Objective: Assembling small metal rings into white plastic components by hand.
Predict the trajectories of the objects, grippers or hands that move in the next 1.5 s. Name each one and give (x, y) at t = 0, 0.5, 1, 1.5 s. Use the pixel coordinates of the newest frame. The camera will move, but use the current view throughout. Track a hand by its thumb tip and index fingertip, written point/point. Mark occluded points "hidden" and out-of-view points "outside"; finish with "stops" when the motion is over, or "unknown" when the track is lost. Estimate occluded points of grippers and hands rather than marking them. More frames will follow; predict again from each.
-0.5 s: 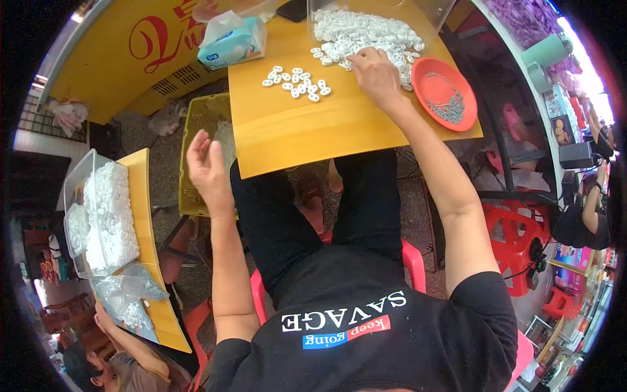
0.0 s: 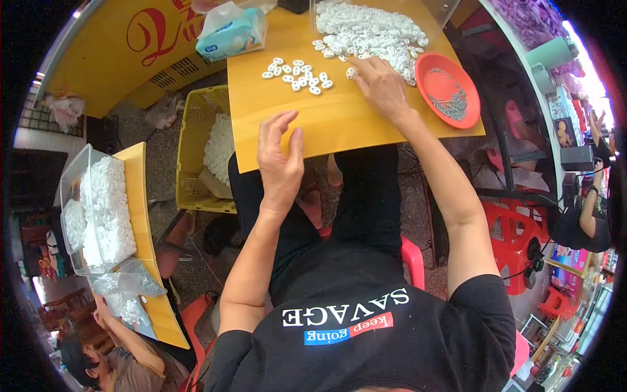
small white plastic component: (351, 73) (352, 79) (353, 88) (343, 115)
left hand: (298, 130)/(293, 114) (315, 133)/(316, 120) (331, 114)/(335, 106) (338, 117)/(340, 113)
right hand: (357, 75)/(354, 65) (354, 71)/(354, 68) (362, 84)/(356, 84) (352, 117)/(347, 112)

